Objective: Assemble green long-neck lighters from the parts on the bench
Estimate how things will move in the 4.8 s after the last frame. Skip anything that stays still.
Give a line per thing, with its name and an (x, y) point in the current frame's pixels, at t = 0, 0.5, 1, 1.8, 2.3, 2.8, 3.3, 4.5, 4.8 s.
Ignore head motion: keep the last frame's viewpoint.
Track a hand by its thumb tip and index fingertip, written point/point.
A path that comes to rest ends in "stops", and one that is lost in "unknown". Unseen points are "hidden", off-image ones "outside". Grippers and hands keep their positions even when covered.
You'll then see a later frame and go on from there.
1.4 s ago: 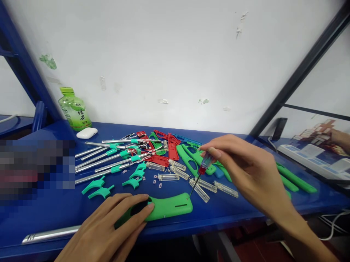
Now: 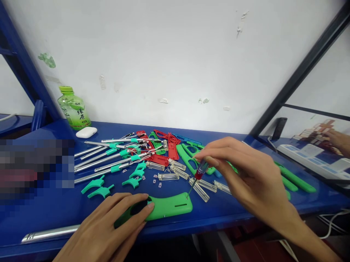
small screwdriver with red and clear handle: (199, 174) (199, 175) (200, 178) (208, 186) (199, 177) (215, 185) (202, 181) (204, 188) (204, 186)
left hand: (132, 220)/(153, 204) (132, 220)/(153, 205) (131, 221)/(153, 205) (132, 222)/(153, 204) (134, 220)/(153, 204) (131, 223)/(153, 205) (130, 221)/(153, 208) (135, 223)/(139, 188) (132, 221)/(146, 205)
right hand: (207, 157)/(193, 163) (206, 157)/(192, 165) (209, 163)/(197, 173) (208, 180)/(205, 186) (201, 173)/(192, 156) (224, 179)/(217, 163) (196, 180)/(193, 162) (205, 180)/(198, 171) (207, 177)/(198, 167)

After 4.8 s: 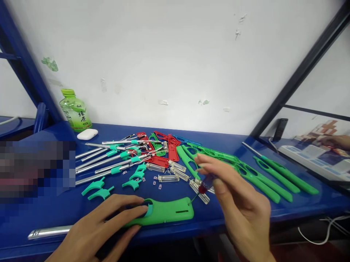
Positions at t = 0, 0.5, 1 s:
right hand: (206, 179)/(197, 168) (211, 179)/(205, 178) (206, 178)/(203, 165)

